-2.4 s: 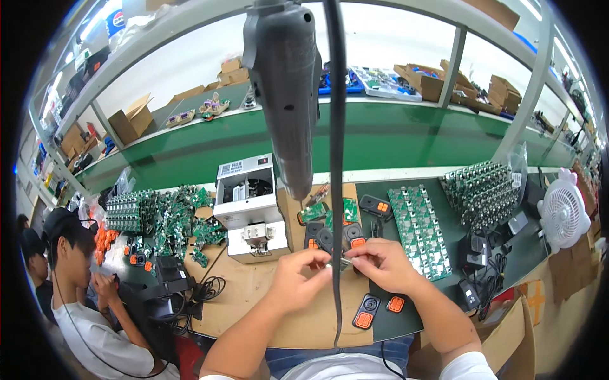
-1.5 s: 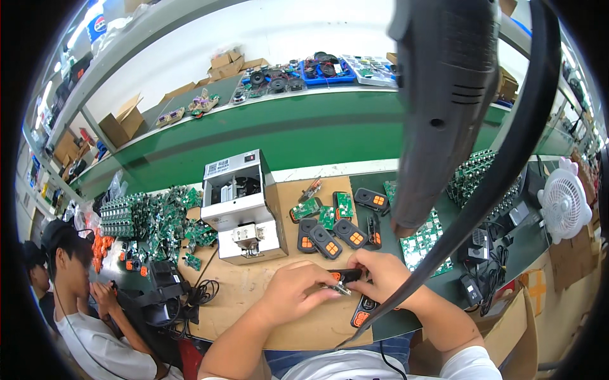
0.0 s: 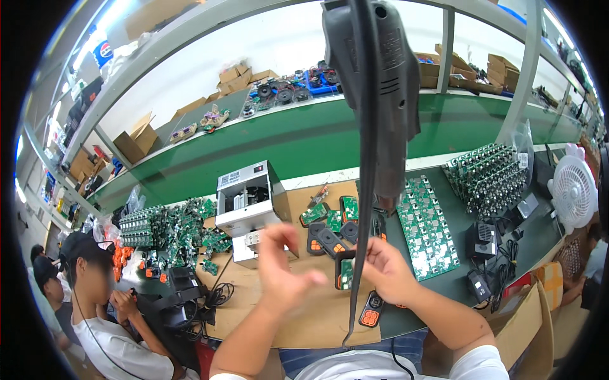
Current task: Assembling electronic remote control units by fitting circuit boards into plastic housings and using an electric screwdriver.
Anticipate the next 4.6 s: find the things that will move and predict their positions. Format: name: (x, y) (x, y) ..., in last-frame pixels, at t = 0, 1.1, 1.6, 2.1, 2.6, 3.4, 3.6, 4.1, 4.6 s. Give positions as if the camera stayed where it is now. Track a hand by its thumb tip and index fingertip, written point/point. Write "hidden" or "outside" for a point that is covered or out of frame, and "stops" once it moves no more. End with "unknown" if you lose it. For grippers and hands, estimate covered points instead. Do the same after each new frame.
gray electric screwdriver: (381, 100) (223, 228) (278, 277) (264, 267) (249, 284) (224, 251) (144, 151) stops
black remote housing with orange buttons: (344, 270) (359, 273) (355, 281) (364, 279) (372, 277) (366, 258) (370, 240) (373, 250) (371, 254)
small green circuit board: (346, 273) (360, 275) (355, 283) (364, 280) (372, 276) (365, 259) (367, 257) stops
left hand: (333, 277)/(294, 231) (188, 243)/(252, 225) (239, 343)/(324, 271) (328, 299)/(345, 259) (326, 258)/(355, 230) (359, 228)/(351, 208) (355, 250)/(349, 249) (367, 271)/(365, 244) (368, 276)/(367, 246)
right hand: (354, 263)/(352, 251) (374, 239)/(342, 268) (366, 249)/(339, 282) (372, 243)/(347, 277) (366, 247)/(362, 270) (377, 238)/(360, 240) (385, 233)/(371, 227) (373, 257)/(368, 223) (374, 265)/(371, 229)

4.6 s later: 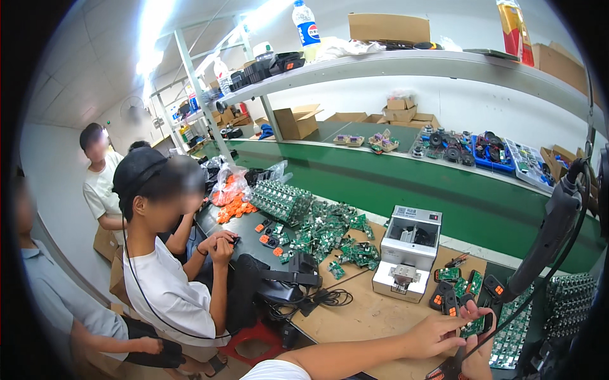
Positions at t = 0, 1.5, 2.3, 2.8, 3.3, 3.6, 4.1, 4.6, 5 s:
gray electric screwdriver: (546, 237) (546, 237) (546, 237) (546, 237) (546, 237) (546, 237) (546, 237) (546, 237) (542, 221)
black remote housing with orange buttons: (476, 326) (438, 283) stops
small green circuit board: (474, 327) (438, 282) stops
black remote housing with orange buttons: hidden (449, 354) (463, 321) (457, 320) (466, 332) (463, 325) (461, 327) (461, 328) (468, 331)
small green circuit board: hidden hidden hidden (452, 342) (457, 340) (457, 336) (460, 334) (457, 338) (471, 333)
left hand: (459, 342)/(472, 319) (442, 299)/(434, 288) (330, 268)/(324, 263) (441, 340)/(448, 332) (456, 334)/(457, 319) (455, 334)/(456, 322) (458, 338)/(464, 323) (458, 340)/(461, 317) (561, 254)/(550, 239)
right hand: (472, 335)/(482, 307) (442, 365)/(454, 350) (462, 327)/(459, 315) (460, 329)/(462, 310) (468, 336)/(468, 323) (463, 337)/(469, 319) (465, 337)/(472, 323) (467, 333)/(472, 326) (488, 314)/(475, 319)

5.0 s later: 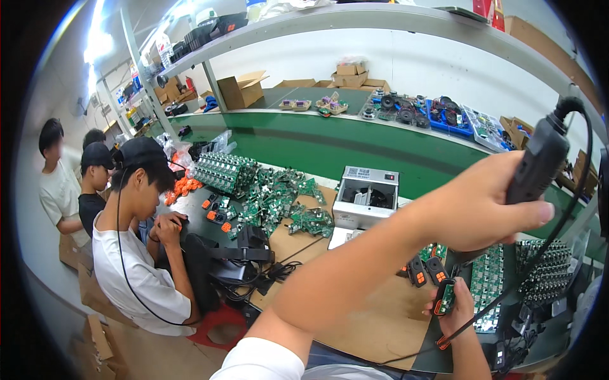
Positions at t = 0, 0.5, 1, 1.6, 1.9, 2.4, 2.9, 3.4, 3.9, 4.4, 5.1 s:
gray electric screwdriver: (525, 180) (355, 191) (456, 274) (468, 275) (459, 277) (520, 182) stops
black remote housing with orange buttons: (443, 297) (442, 305) (420, 307) (419, 306) (419, 305) (442, 261) (438, 264) stops
small green circuit board: (446, 298) (440, 307) (417, 310) (417, 308) (416, 307) hidden hidden hidden hidden hidden hidden
black remote housing with orange buttons: (443, 341) (443, 341) (443, 341) (443, 341) (443, 341) (443, 341) (443, 341) (442, 336) (439, 302) (420, 282) (413, 303)
small green circuit board: hidden hidden hidden hidden hidden hidden hidden (322, 250) (405, 301) (415, 294) (415, 307)
left hand: (551, 217)/(534, 201) (386, 199)/(380, 199) (374, 328)/(431, 294) (400, 324)/(436, 292) (387, 322)/(435, 291) (357, 260)/(354, 252) (292, 220)/(296, 209) (320, 257)/(327, 243) (391, 305)/(394, 301) (411, 295)/(409, 288) (405, 316)/(413, 297)
right hand: (462, 279)/(449, 284) (467, 282)/(436, 293) (437, 288)/(405, 305) (433, 287)/(409, 306) (433, 286)/(409, 304) (445, 275)/(455, 255) (457, 323)/(475, 318) (434, 341)/(455, 331) (427, 313)/(436, 303) (415, 305)/(424, 275) (414, 313)/(425, 299)

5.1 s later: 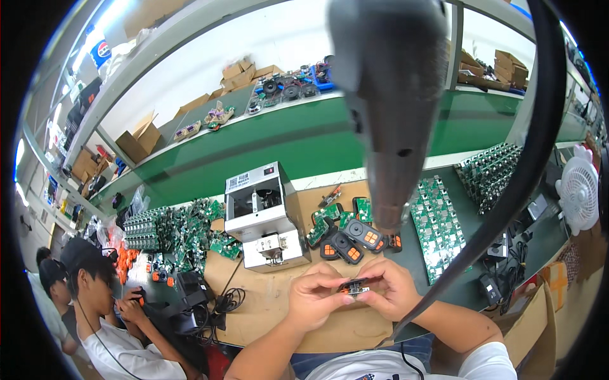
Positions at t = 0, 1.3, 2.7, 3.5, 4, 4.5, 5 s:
gray electric screwdriver: (390, 104) (224, 195) (274, 290) (288, 265) (451, 148) stops
black remote housing with orange buttons: (354, 285) (372, 276) (358, 282) (360, 283) (378, 241) (386, 218) (386, 218)
small green circuit board: (356, 291) (373, 279) (358, 282) (359, 284) hidden hidden hidden
left hand: (352, 301)/(347, 283) (234, 205)/(248, 203) (296, 351)/(341, 274) (307, 315)/(346, 264) (310, 286)/(310, 288) (337, 299)/(330, 299) (154, 276)/(153, 268)
right hand: (358, 297)/(363, 278) (385, 244)/(361, 265) (373, 251)/(345, 281) (367, 251)/(347, 279) (386, 235)/(384, 239) (410, 220)/(401, 221) (365, 283)/(373, 281)

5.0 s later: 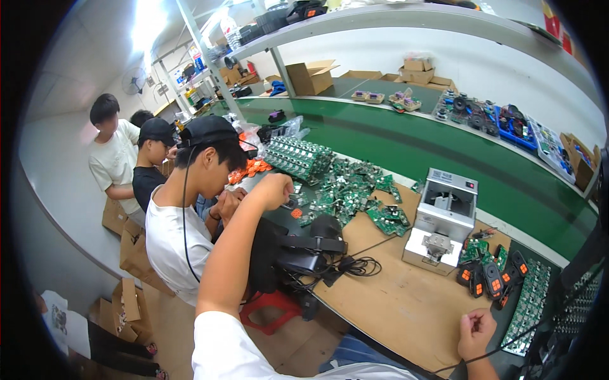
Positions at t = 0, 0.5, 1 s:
left hand: (290, 198)/(293, 191) (287, 216)/(288, 200) (299, 223)/(299, 206)

